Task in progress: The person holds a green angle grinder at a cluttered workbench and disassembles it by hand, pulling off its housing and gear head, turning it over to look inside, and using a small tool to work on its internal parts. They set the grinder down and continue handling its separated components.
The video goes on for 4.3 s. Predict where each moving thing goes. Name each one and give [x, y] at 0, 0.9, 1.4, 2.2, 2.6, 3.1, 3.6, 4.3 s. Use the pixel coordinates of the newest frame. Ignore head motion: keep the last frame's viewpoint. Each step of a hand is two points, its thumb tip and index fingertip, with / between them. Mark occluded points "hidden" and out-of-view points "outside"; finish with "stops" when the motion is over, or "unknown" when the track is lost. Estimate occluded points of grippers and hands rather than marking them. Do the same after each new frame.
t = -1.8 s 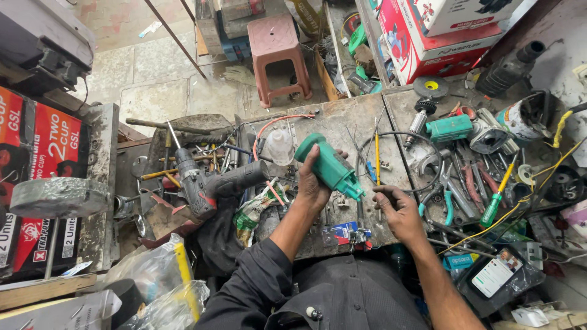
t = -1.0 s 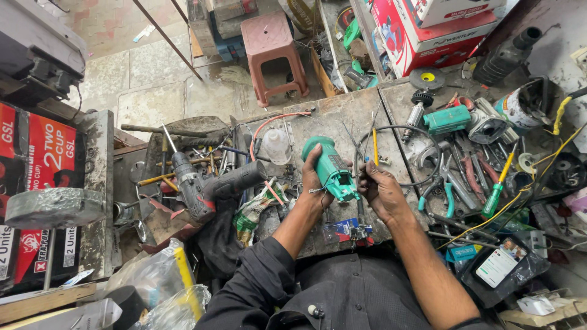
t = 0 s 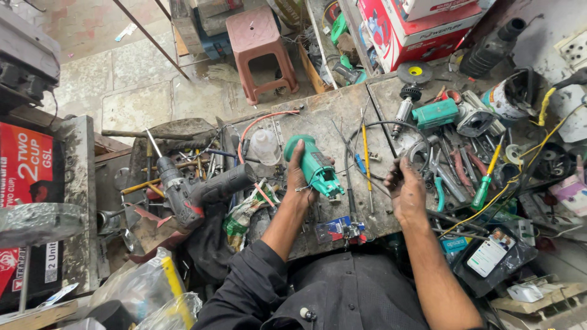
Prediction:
green angle grinder housing: [314, 166] [316, 165] [325, 161] [327, 163] [330, 163] [329, 162] [324, 159] [324, 160]
small white and metal grinder switch: [334, 199] [360, 183] [378, 173] [368, 177] [356, 179] [355, 183] [340, 179] [342, 180]
left hand: [300, 142]/[316, 147] [302, 142]/[318, 145] [306, 142]/[328, 145] [312, 140]/[328, 144] [315, 140]/[331, 145] [315, 140]/[333, 144] [309, 141]/[327, 141] [310, 142]/[330, 143]
right hand: [405, 161]/[397, 163] [338, 204]/[336, 193] [388, 172]/[382, 166] [379, 188]/[381, 174] [365, 191]/[370, 167] [355, 193]/[362, 175] [341, 187]/[348, 176] [350, 191]/[353, 180]

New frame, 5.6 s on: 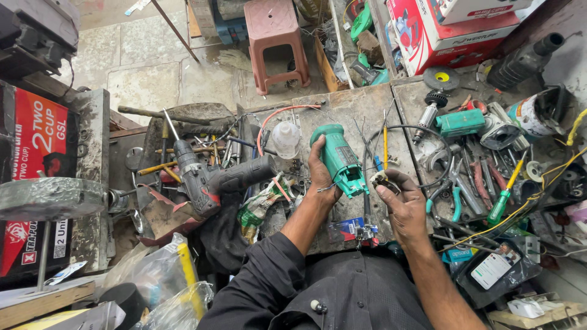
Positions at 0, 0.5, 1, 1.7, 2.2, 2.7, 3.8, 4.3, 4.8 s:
green angle grinder housing: [340, 160] [341, 163] [347, 165] [351, 166] [348, 166] [351, 166] [349, 166] [341, 160] [337, 166]
small white and metal grinder switch: [380, 180] [380, 187] [364, 187] [360, 188] [359, 185] [356, 174] [357, 173] [344, 163] [336, 170]
left hand: [321, 136]/[342, 136] [326, 138]/[344, 138] [339, 140]/[354, 144] [345, 141]/[359, 146] [340, 140]/[355, 144] [341, 143]/[360, 152] [347, 149]/[358, 159] [335, 142]/[351, 153] [334, 148]/[347, 162]
right hand: [382, 190]/[386, 173] [374, 194]/[384, 176] [370, 197]/[366, 178] [367, 196]/[368, 186] [366, 190]/[369, 182] [369, 182]/[373, 172] [359, 193]/[366, 175] [422, 176]/[422, 166] [389, 188]/[389, 181]

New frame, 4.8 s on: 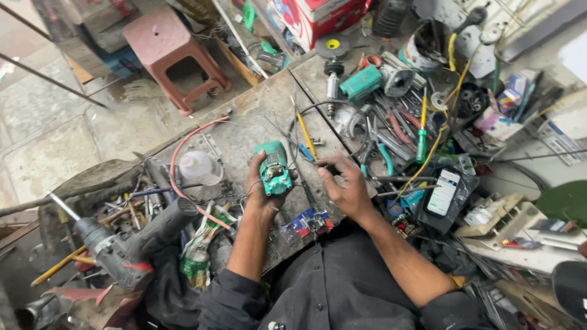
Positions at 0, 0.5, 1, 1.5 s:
right hand: [322, 171]/[321, 164] [308, 182]/[307, 174] [310, 177]/[307, 173] [318, 165]/[317, 160]

